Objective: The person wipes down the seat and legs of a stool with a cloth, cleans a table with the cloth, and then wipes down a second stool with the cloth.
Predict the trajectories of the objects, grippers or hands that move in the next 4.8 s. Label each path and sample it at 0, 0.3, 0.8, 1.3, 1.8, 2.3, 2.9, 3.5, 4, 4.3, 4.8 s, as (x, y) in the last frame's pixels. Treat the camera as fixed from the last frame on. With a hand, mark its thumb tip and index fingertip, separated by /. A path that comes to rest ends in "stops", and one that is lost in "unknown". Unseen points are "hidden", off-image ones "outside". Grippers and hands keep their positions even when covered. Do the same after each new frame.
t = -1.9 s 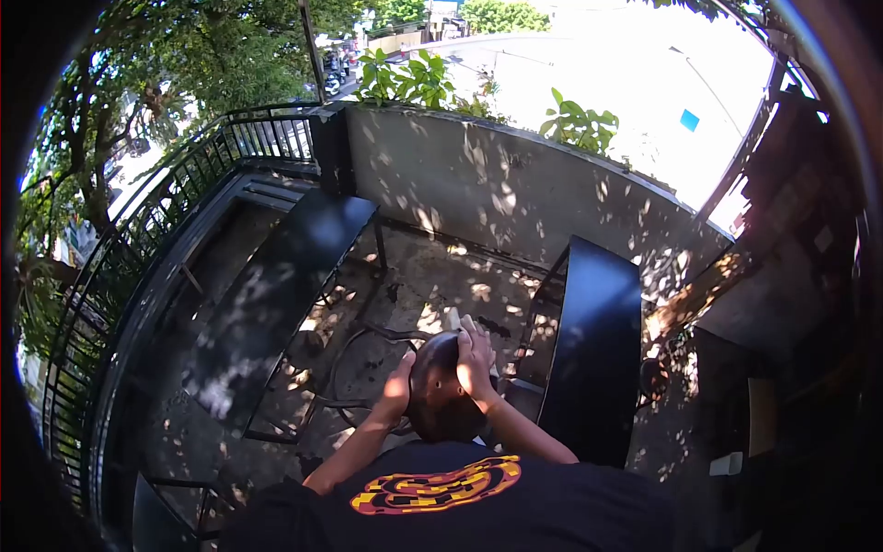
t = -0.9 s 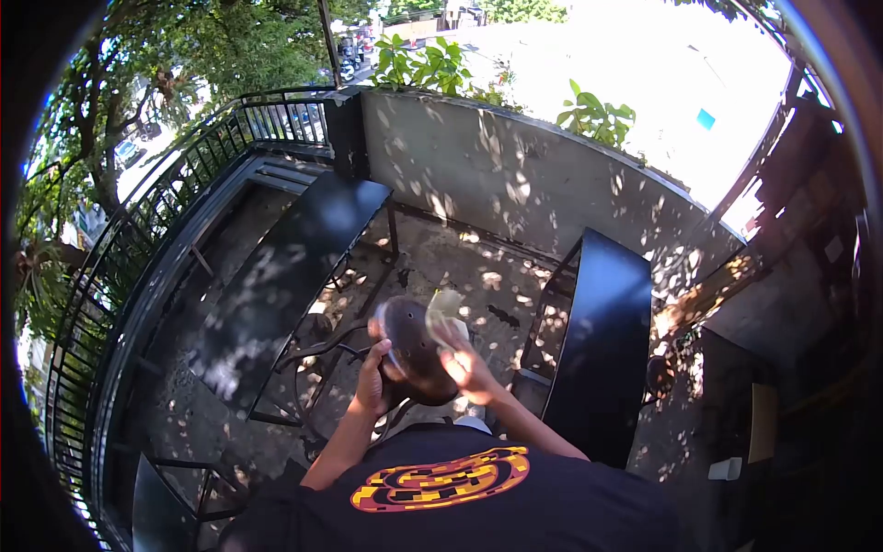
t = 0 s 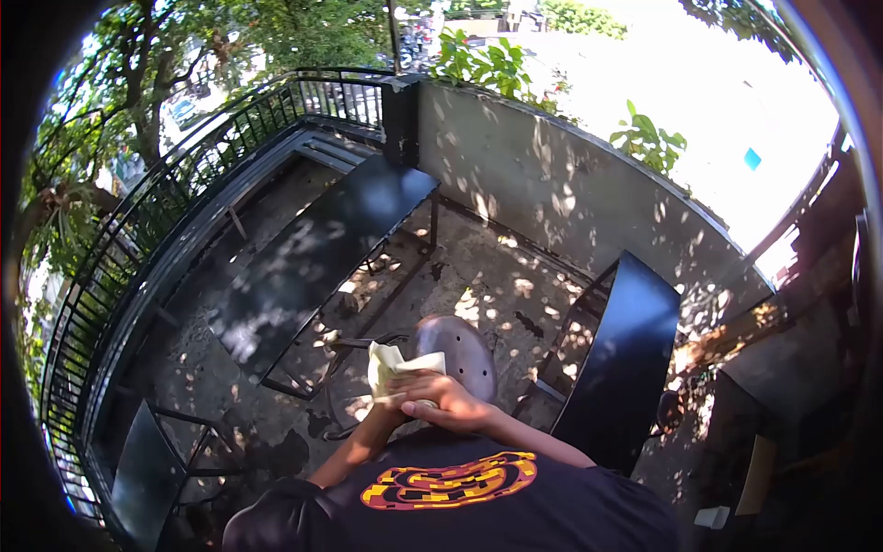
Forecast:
stool with round brown seat and black metal legs: (444, 359) (422, 361) (456, 379) (463, 362) (438, 370) (439, 373) (455, 386) (451, 379) (449, 363) (466, 344) (515, 318)
pale yellow cloth: (400, 371) (456, 404) (476, 310) (417, 338) (491, 377) (458, 345) (444, 319) (498, 358) (509, 386) (532, 358) (592, 308)
left hand: (409, 368)/(430, 364) (368, 344)/(425, 348) (434, 348)/(457, 354) (425, 361)/(439, 358) (408, 348)/(432, 350) (417, 349)/(441, 350) (433, 346)/(458, 351) (416, 353)/(443, 358) (402, 354)/(431, 351) (410, 342)/(441, 334) (446, 299)/(462, 304)
right hand: (412, 406)/(396, 403) (476, 390)/(469, 400) (465, 324)/(466, 321) (421, 375)/(409, 369) (492, 378)/(495, 381) (453, 392)/(456, 361) (461, 344)/(459, 323) (497, 372)/(492, 373) (507, 382)/(486, 385) (519, 364)/(500, 360) (570, 327)/(571, 309)

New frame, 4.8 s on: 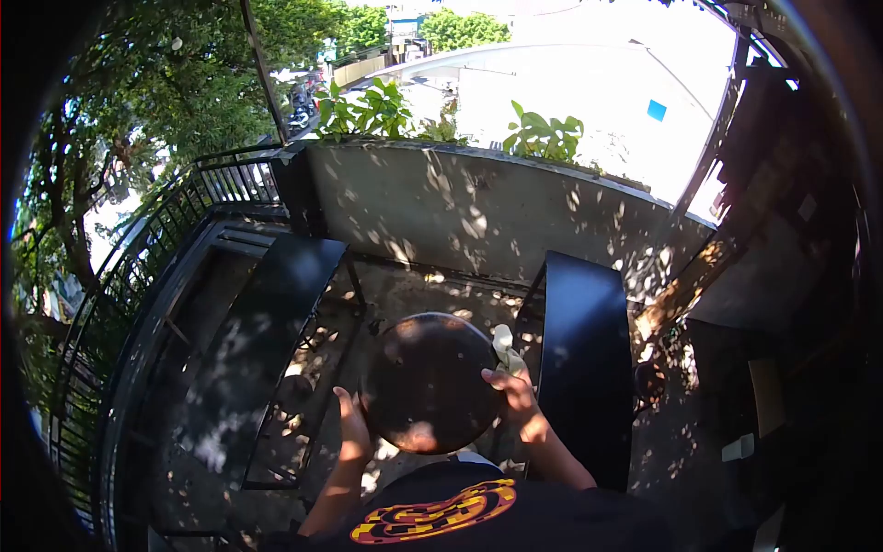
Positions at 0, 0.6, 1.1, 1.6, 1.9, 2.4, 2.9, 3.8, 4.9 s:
stool with round brown seat and black metal legs: (429, 382) (502, 326) (508, 318) (504, 311) (506, 305) (490, 302) (479, 299) (473, 302) (499, 327)
pale yellow cloth: (505, 348) (540, 279) (471, 276) (562, 284) (523, 299) (573, 312) (510, 321) (506, 332) (513, 287)
left hand: (356, 385)/(377, 381) (477, 309)/(479, 303) (487, 306)/(485, 298) (492, 298)/(491, 291) (481, 298)/(485, 294) (468, 291)/(468, 282) (462, 292)/(459, 287) (452, 294)/(450, 290) (462, 297)/(477, 302)
right hand: (486, 375)/(484, 355) (543, 286)/(533, 285) (489, 306)/(482, 280) (544, 276)/(552, 268) (509, 332)/(495, 308) (564, 296)/(560, 296) (516, 358)/(508, 335) (543, 317)/(512, 320) (514, 316)/(495, 303)

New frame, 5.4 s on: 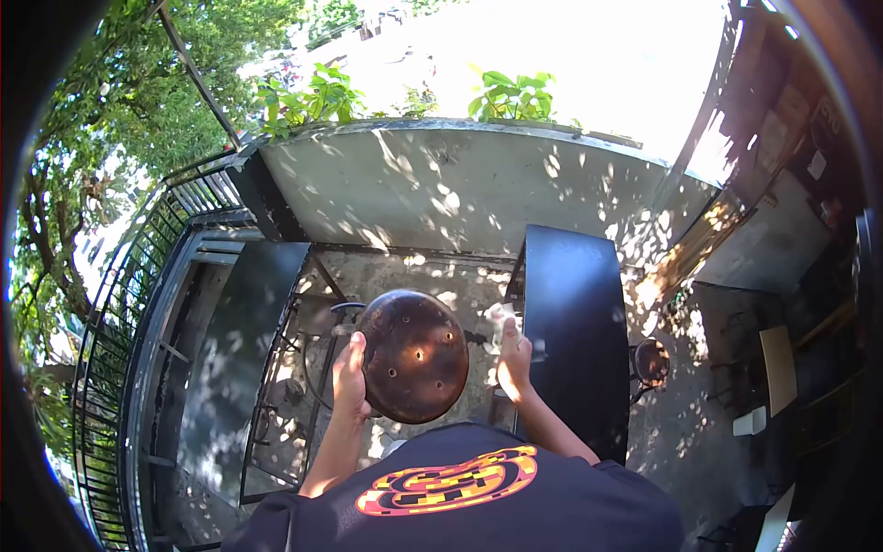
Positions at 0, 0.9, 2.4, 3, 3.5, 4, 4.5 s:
stool with round brown seat and black metal legs: (406, 356) (433, 367) (431, 365) (418, 364) (436, 369) (462, 364) (451, 365)
pale yellow cloth: (502, 320) (508, 330) (436, 284) (423, 329) (439, 368) (449, 372) (437, 373)
left hand: (358, 335)/(376, 332) (394, 359)/(406, 353) (451, 398)/(441, 414) (440, 404)/(436, 407) (406, 446)/(399, 434) (149, 433)/(146, 408) (153, 425)/(151, 416)
right hand: (498, 325)/(484, 326) (508, 313)/(490, 312) (426, 302)/(426, 278) (433, 311)/(414, 315) (454, 341)/(431, 353) (476, 348)/(460, 365) (464, 352)/(451, 377)

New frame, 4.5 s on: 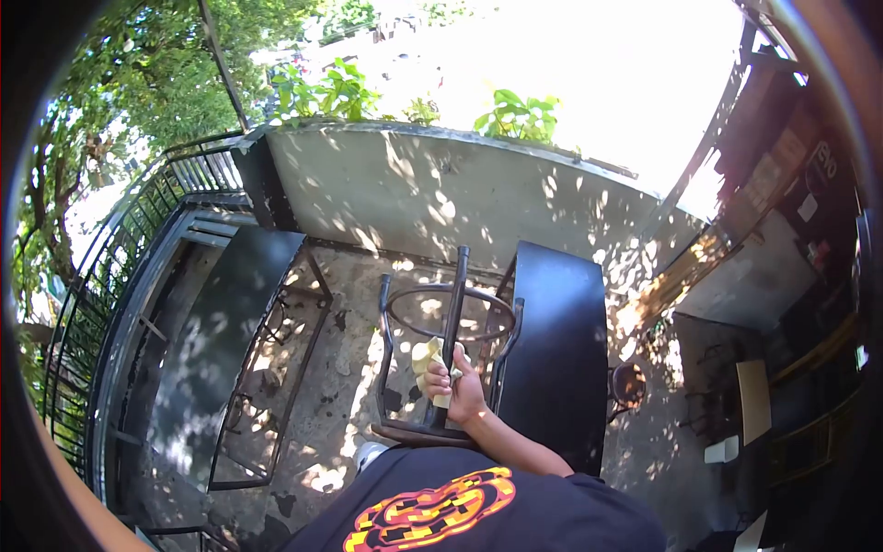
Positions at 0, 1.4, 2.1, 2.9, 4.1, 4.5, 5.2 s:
stool with round brown seat and black metal legs: (447, 359) (441, 372) (455, 361) (417, 365) (378, 366) (389, 367) (387, 367)
pale yellow cloth: (432, 366) (423, 372) (433, 368) (453, 357) (467, 329) (448, 332) (454, 328)
right hand: (460, 348)/(446, 370) (455, 357)/(444, 381) (467, 350)/(455, 375) (440, 380)/(447, 339) (450, 356)/(448, 324) (442, 365)/(439, 323) (443, 337)/(437, 319)

